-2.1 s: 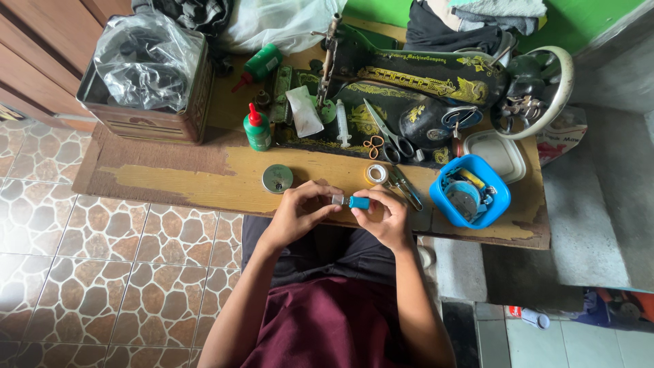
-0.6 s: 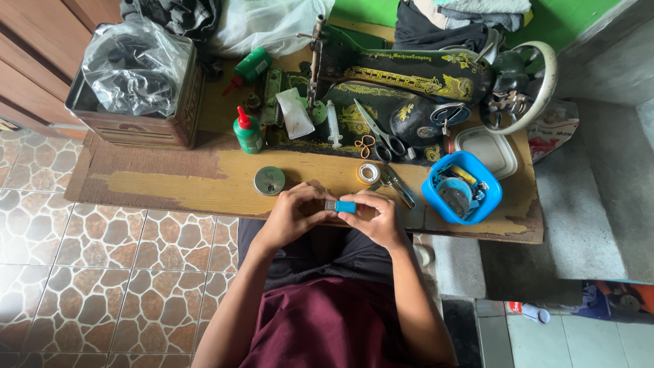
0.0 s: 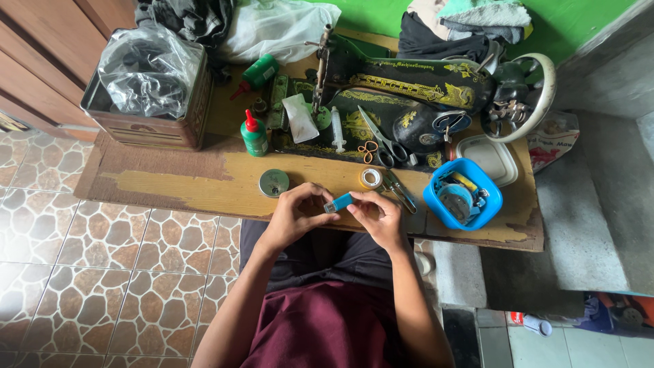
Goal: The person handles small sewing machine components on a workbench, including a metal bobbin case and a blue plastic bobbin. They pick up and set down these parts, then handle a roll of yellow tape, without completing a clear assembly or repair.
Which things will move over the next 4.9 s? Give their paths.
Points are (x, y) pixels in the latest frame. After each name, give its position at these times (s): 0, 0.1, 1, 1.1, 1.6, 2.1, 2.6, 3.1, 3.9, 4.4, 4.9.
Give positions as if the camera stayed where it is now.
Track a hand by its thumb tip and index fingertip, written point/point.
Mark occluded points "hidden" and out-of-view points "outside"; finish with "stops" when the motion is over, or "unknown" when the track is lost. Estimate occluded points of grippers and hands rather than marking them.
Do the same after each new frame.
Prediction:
left hand: (336, 218)/(329, 201) (337, 220)/(330, 202) (333, 217)/(331, 201) (333, 216)/(332, 200) (333, 218)/(332, 201) (333, 218)/(333, 202) (334, 220)/(333, 202) (333, 220)/(332, 204) (333, 217)/(331, 201) (332, 216)/(331, 200) (326, 208)/(327, 194)

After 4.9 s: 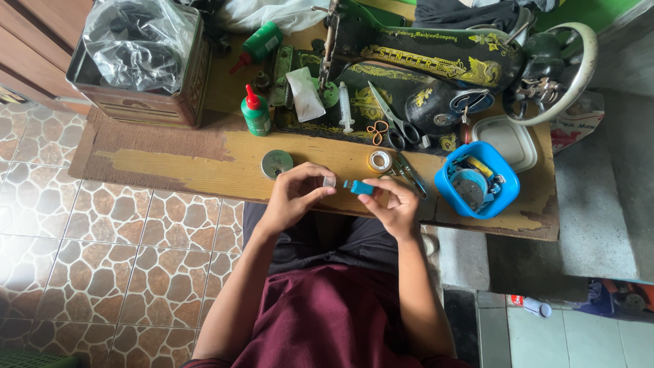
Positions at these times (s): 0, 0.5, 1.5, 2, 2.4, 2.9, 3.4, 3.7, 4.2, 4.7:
small blue plastic body with metal tip: (361, 188) (360, 194) (358, 199) (359, 198) (358, 200) stops
small silvery cap: (329, 181) (335, 190) (337, 196) (336, 195) (337, 197) (338, 199) (341, 197) (341, 197) (341, 200) (340, 193)
left hand: (334, 192)/(335, 177) (338, 202)/(337, 184) (340, 209)/(341, 190) (337, 205)/(340, 190) (339, 207)/(340, 192) (339, 208)/(340, 192) (344, 210)/(343, 193) (346, 211)/(345, 192) (345, 213)/(345, 195) (340, 205)/(342, 190)
right hand: (361, 198)/(366, 182) (366, 191)/(367, 196) (365, 193)/(366, 203) (367, 192)/(369, 201) (363, 194)/(366, 201) stops

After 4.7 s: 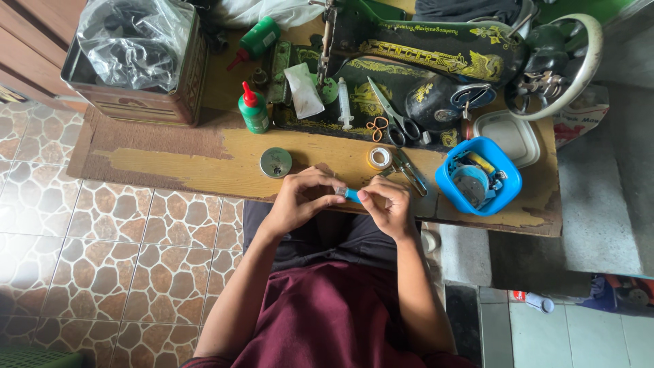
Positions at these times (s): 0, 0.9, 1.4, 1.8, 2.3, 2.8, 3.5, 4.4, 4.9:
small blue plastic body with metal tip: (354, 195) (357, 196) (355, 198) (357, 199) (373, 192) (368, 195) (374, 190) (366, 197) (363, 194)
left hand: (341, 202)/(342, 186) (339, 204)/(340, 188) (346, 209)/(345, 193) (348, 214)/(348, 193) (349, 208)/(351, 186) (348, 210)/(351, 187) (346, 205)/(347, 186) (347, 211)/(352, 188) (345, 206)/(346, 188)
right hand: (360, 192)/(362, 197) (362, 193)/(364, 196) (359, 193)/(363, 196) (360, 192)/(365, 197) (382, 184)/(379, 189) (372, 185)/(376, 197) (384, 182)/(381, 186) (371, 188)/(375, 200) (368, 188)/(373, 197)

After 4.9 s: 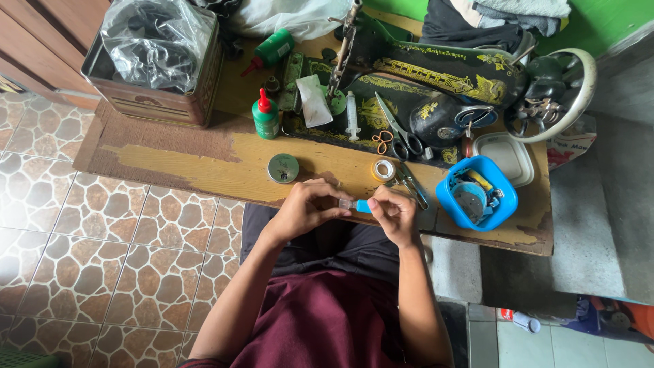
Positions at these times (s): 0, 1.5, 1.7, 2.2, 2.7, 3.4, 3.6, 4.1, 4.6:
small blue plastic body with metal tip: (364, 205) (360, 207) (359, 208) (360, 201) (355, 195) (355, 197) (355, 197) (354, 200) (328, 213)
small silvery cap: (344, 203) (344, 205) (345, 206) (343, 199) (340, 202) (341, 203) (341, 203) (335, 199) (304, 215)
left hand: (347, 216)/(349, 199) (347, 218)/(349, 200) (346, 218)/(349, 199) (347, 211)/(346, 195) (348, 215)/(341, 194) (348, 217)/(337, 194) (347, 217)/(337, 196) (341, 211)/(336, 195) (310, 227)/(306, 204)
right hand: (369, 200)/(373, 209) (365, 201)/(369, 207) (363, 201)/(367, 207) (371, 205)/(370, 213) (366, 201)/(366, 186) (362, 204)/(363, 190) (361, 205)/(363, 191) (360, 209)/(362, 192) (333, 222)/(333, 204)

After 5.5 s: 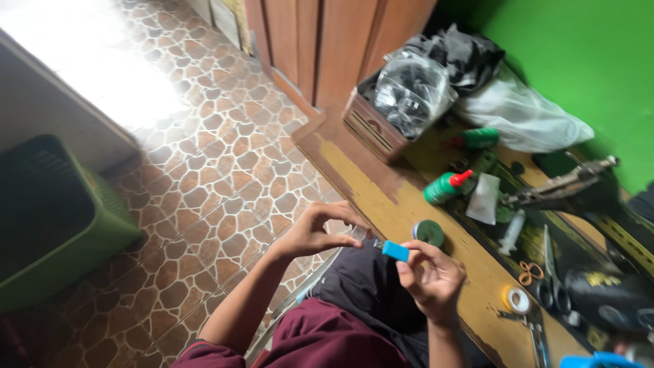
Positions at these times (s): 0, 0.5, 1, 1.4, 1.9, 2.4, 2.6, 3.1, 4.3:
small blue plastic body with metal tip: (395, 250) (383, 252) (381, 255) (376, 252) (368, 247) (361, 248) (353, 251) (359, 239) (368, 233)
small silvery cap: (367, 236) (354, 242) (354, 246) (353, 242) (348, 241) (344, 242) (353, 263) (349, 230) (358, 221)
left hand: (360, 248)/(367, 230) (352, 257)/(360, 238) (353, 264)/(363, 242) (354, 258)/(361, 237) (347, 256)/(355, 234) (341, 259)/(352, 235) (346, 266)/(357, 247) (346, 240)/(359, 222) (352, 228)/(363, 211)
right hand: (401, 262)/(406, 243) (390, 264)/(395, 242) (388, 266)/(393, 245) (380, 263)/(386, 244) (373, 258)/(379, 236) (368, 260)/(371, 239) (351, 270)/(365, 262) (351, 247)/(361, 234) (364, 239)/(377, 226)

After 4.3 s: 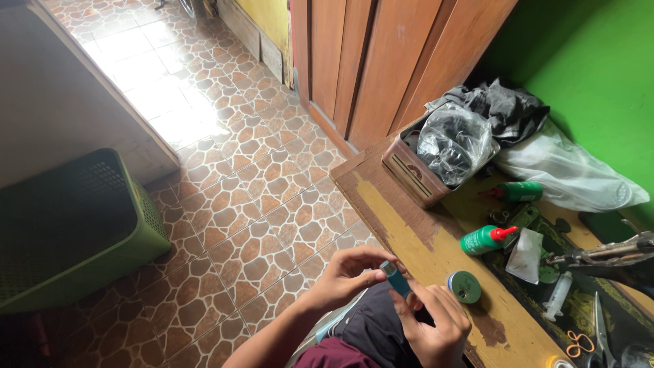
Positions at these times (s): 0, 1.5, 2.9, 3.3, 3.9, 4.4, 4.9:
small blue plastic body with metal tip: (399, 283) (400, 293) (396, 307) (406, 311) (434, 327) (449, 341) (444, 343)
small silvery cap: (388, 269) (393, 279) (379, 290) (386, 293) (415, 306) (436, 326) (426, 326)
left hand: (382, 276)/(394, 260) (392, 292)/(404, 277) (376, 304)/(391, 287) (383, 307)/(396, 291) (410, 320)/(422, 306) (432, 342)/(448, 328) (425, 343)/(440, 329)
right hand: (395, 290)/(409, 277) (396, 303)/(409, 297) (390, 311)/(404, 300) (400, 315)/(414, 304) (425, 330)/(442, 321) (441, 342)/(458, 334) (437, 343)/(455, 339)

